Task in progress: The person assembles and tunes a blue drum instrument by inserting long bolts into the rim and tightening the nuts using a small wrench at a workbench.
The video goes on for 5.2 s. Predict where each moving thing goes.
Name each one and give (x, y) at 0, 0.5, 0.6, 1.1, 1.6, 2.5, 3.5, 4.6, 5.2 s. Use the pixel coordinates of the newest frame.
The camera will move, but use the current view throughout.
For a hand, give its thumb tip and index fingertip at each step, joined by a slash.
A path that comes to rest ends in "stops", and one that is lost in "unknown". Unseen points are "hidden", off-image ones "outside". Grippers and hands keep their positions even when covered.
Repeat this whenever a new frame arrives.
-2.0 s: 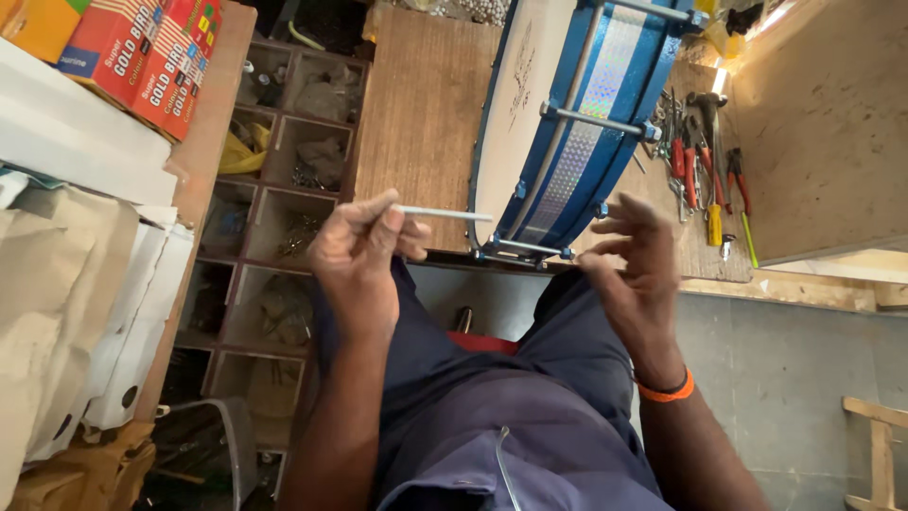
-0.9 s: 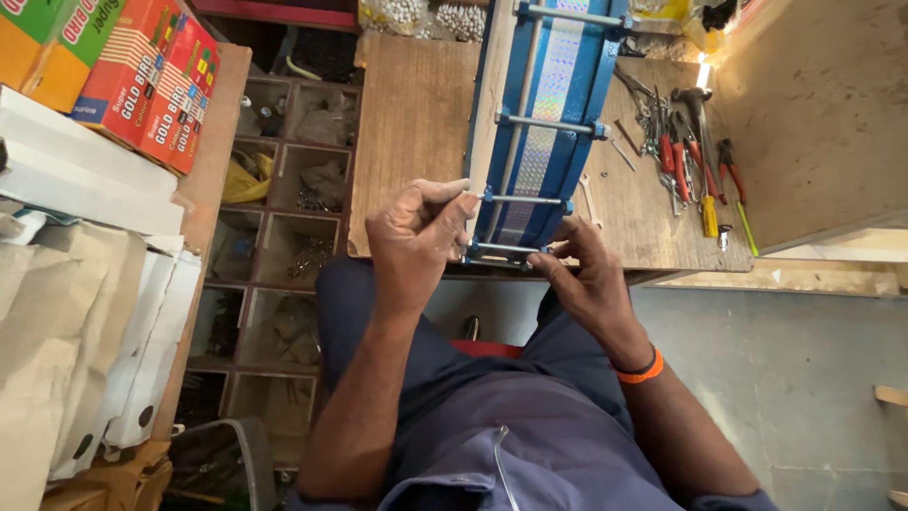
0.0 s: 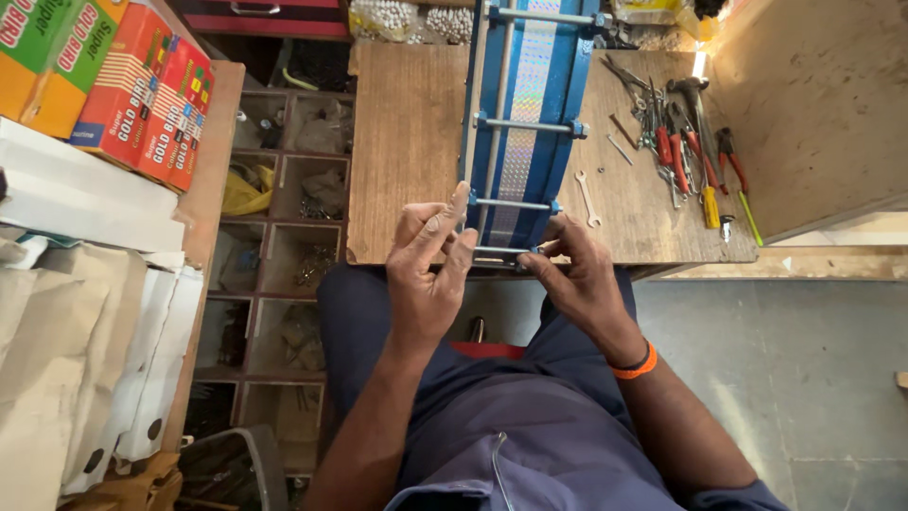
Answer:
blue drum: (522, 131) (522, 123) (524, 123) (511, 109) (503, 101) (536, 92) (540, 112) stops
long metal bolt: (514, 204) (516, 172) (522, 159) (506, 171) (507, 155) (526, 169) stops
small metal nut: hidden hidden hidden hidden hidden (617, 137) (580, 187) stops
left hand: (472, 232)/(466, 191) (487, 204)/(469, 166) (492, 197)/(456, 143) (485, 193)/(444, 144) (486, 184)/(445, 139) (499, 190)/(465, 152) (499, 200)/(469, 165) (502, 198)/(472, 166) (499, 199)/(474, 185)
right hand: (522, 258)/(532, 225) (526, 250)/(533, 215) (524, 250)/(528, 214) (628, 182)/(640, 167) (588, 219)/(586, 204) (620, 149)/(619, 131) (586, 194)/(593, 174) (582, 195)/(593, 181) (580, 198)/(584, 176)

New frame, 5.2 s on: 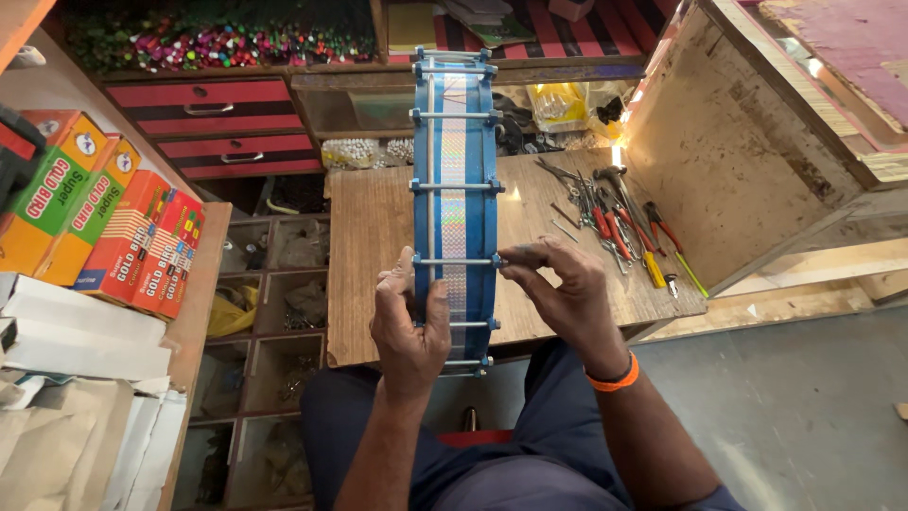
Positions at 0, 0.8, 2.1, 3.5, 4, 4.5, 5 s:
blue drum: (455, 210) (454, 210) (456, 209) (457, 243) (458, 242) (455, 248) (432, 212)
long metal bolt: (455, 261) (455, 261) (456, 264) (458, 320) (460, 318) (457, 314) (439, 272)
small metal nut: (504, 261) (503, 261) (507, 263) (505, 321) (504, 317) (496, 310) (485, 271)
left hand: (439, 283)/(416, 276) (439, 284)/(419, 279) (441, 284)/(414, 274) (446, 336)/(413, 323) (445, 333)/(418, 322) (440, 332)/(414, 311) (392, 314)/(363, 289)
right hand: (507, 270)/(505, 252) (506, 259)/(505, 253) (508, 270)/(509, 261) (514, 315)/(511, 320) (503, 327)/(506, 316) (542, 282)/(544, 274) (521, 295)/(537, 280)

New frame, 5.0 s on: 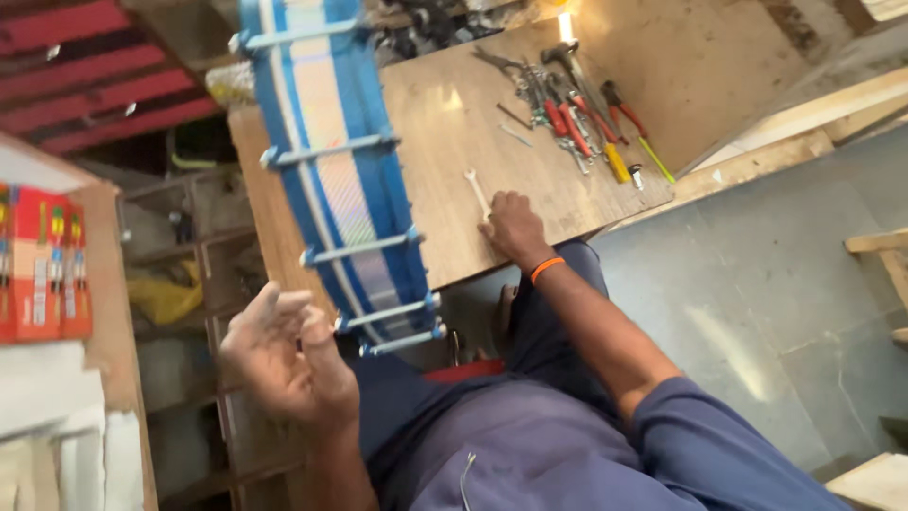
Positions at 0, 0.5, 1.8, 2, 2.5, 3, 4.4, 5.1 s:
blue drum: (333, 170) (341, 144) (350, 192) (355, 190) (350, 192) (360, 194) (342, 151) (339, 158)
long metal bolt: (362, 247) (372, 247) (374, 247) (381, 248) (381, 243) (392, 253) (392, 267) (388, 270)
small metal nut: (420, 234) (430, 238) (440, 231) (439, 233) (463, 218) (449, 237) (439, 255) (441, 257)
small open-end wrench: (480, 196) (484, 204) (236, 336) (116, 346) (340, 221) (411, 268) (295, 156) (229, 343)
left hand: (310, 316)/(266, 290) (365, 270)/(303, 247) (360, 273)/(301, 257) (364, 271)/(312, 261) (363, 268)/(311, 257) (372, 276)/(318, 261) (342, 215)/(300, 195) (335, 216)/(283, 188)
right hand: (479, 225)/(495, 205) (491, 221)/(495, 215) (471, 348)/(467, 338) (467, 250)/(455, 261) (463, 121)/(450, 142) (495, 168)/(485, 160) (415, 12)/(402, 14) (446, 282)/(438, 300)

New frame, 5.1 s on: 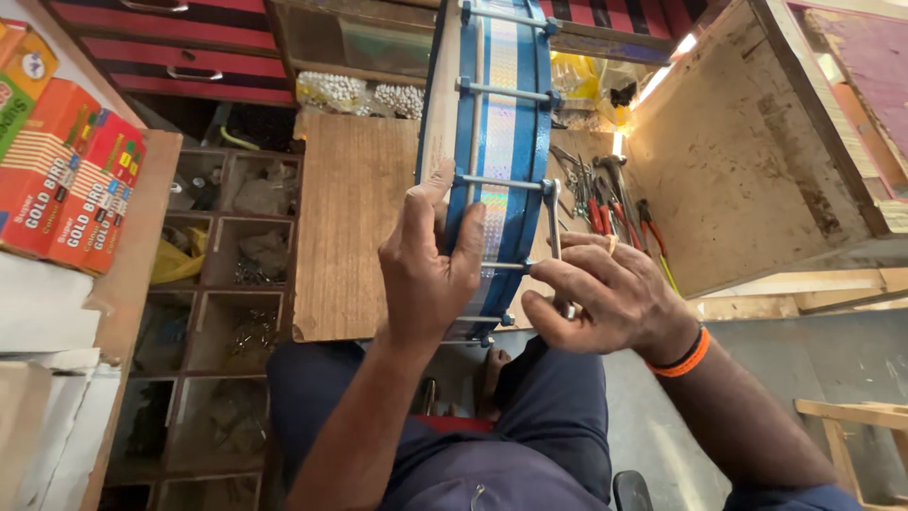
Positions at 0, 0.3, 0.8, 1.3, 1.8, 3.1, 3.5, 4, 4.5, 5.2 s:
long metal bolt: (497, 265) (499, 271) (491, 281) (497, 276) (488, 283) (471, 311) (472, 313) (474, 328) stops
small metal nut: (538, 271) (539, 272) (528, 285) (536, 279) (526, 286) (510, 314) (509, 316) (510, 331) stops
small open-end wrench: (555, 234) (586, 139) (625, 176) (586, 238) (596, 151) (604, 225) (570, 226) (593, 144) (580, 213) (590, 151)
left hand: (476, 206)/(447, 169) (481, 210)/(453, 174) (470, 218)/(444, 186) (479, 222)/(452, 196) (471, 222)/(443, 188) (472, 209)/(446, 151) (473, 211)/(444, 153) (476, 228)/(455, 177) (466, 225)/(440, 172) (467, 225)/(439, 172)
right hand: (544, 291)/(539, 302) (603, 69)/(600, 76) (689, 130)/(700, 130) (574, 262)/(578, 271) (643, 97)/(633, 93) (625, 232)/(633, 236) (556, 255)/(554, 263) (617, 90)/(613, 83) (586, 230)/(586, 236) (618, 102)/(606, 113)

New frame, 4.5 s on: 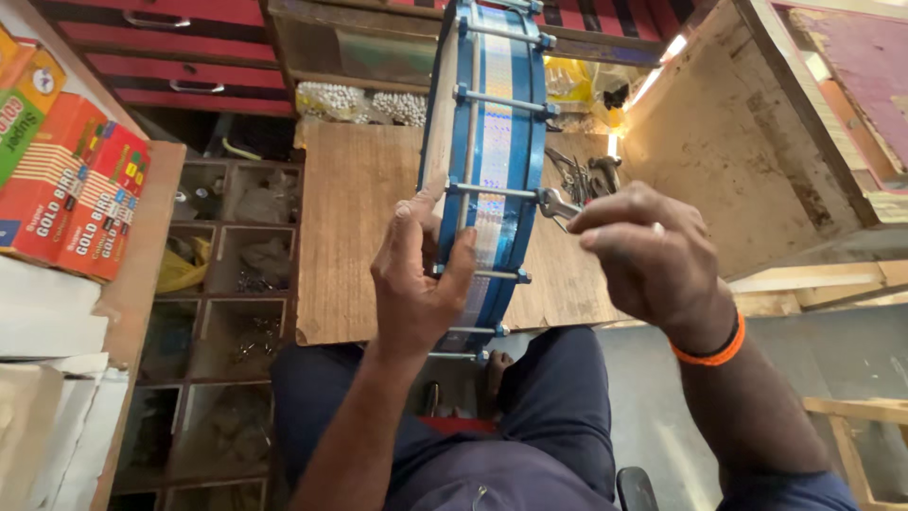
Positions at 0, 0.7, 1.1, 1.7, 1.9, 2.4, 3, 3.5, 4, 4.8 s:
blue drum: (484, 173) (487, 172) (487, 174) (479, 183) (482, 181) (478, 179) (454, 157) (470, 206) (459, 292) (459, 292)
long metal bolt: (468, 329) (472, 331) (475, 325) (468, 323) (472, 326) (476, 285) (493, 271) hidden hidden hidden
small metal nut: (505, 331) (509, 331) (511, 326) (504, 326) (508, 327) (512, 288) (523, 271) hidden hidden hidden
small open-end wrench: (579, 214) (588, 151) (595, 212) (569, 185) (578, 131) (737, 182) (562, 316) (544, 306) hidden hidden
left hand: (466, 230)/(438, 178) (467, 229)/(437, 178) (471, 229)/(440, 174) (461, 224)/(429, 171) (461, 227)/(430, 170) (468, 172)/(442, 123) (452, 209)/(399, 157) (439, 299)/(403, 256) (397, 329)/(383, 330) outside
right hand: (585, 231)/(585, 237) (614, 102)/(602, 114) (609, 228)/(617, 226) (562, 224)/(553, 221) (592, 103)/(592, 81) (781, 150)/(795, 126) (552, 323)/(550, 306) (546, 301)/(536, 297) (574, 268)/(574, 282) (518, 331)/(525, 327)

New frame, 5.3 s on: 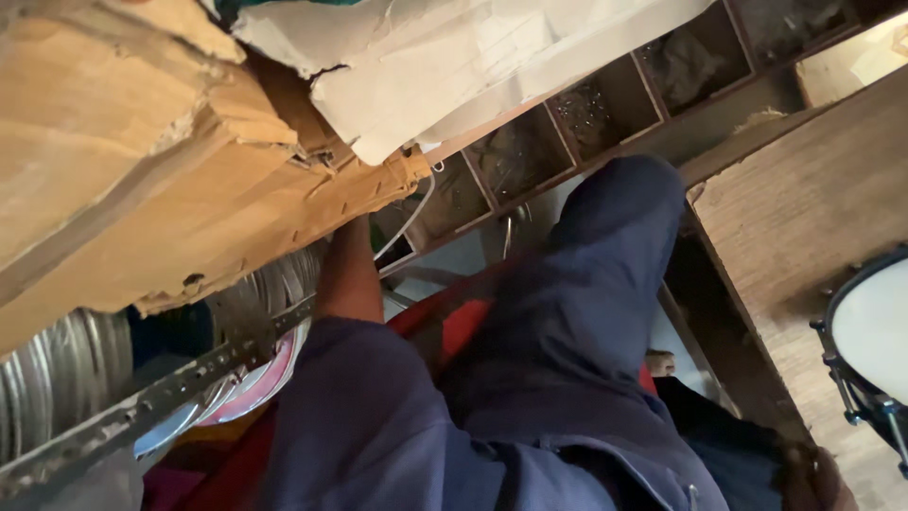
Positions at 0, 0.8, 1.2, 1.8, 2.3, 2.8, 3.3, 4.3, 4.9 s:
blue drum: (874, 348) (874, 348) (874, 348) (874, 348) (874, 348) (874, 348) (874, 348) outside outside
silver ring wrench: hidden hidden hidden (624, 193) outside outside outside outside outside
left hand: (370, 133)/(357, 126) (376, 131)/(363, 126) (378, 176)/(362, 178) (594, 215)/(579, 222) outside outside outside outside outside
right hand: (785, 427)/(783, 433) (786, 434)/(782, 441) (785, 419)/(783, 423) outside/(891, 491) outside outside outside outside outside

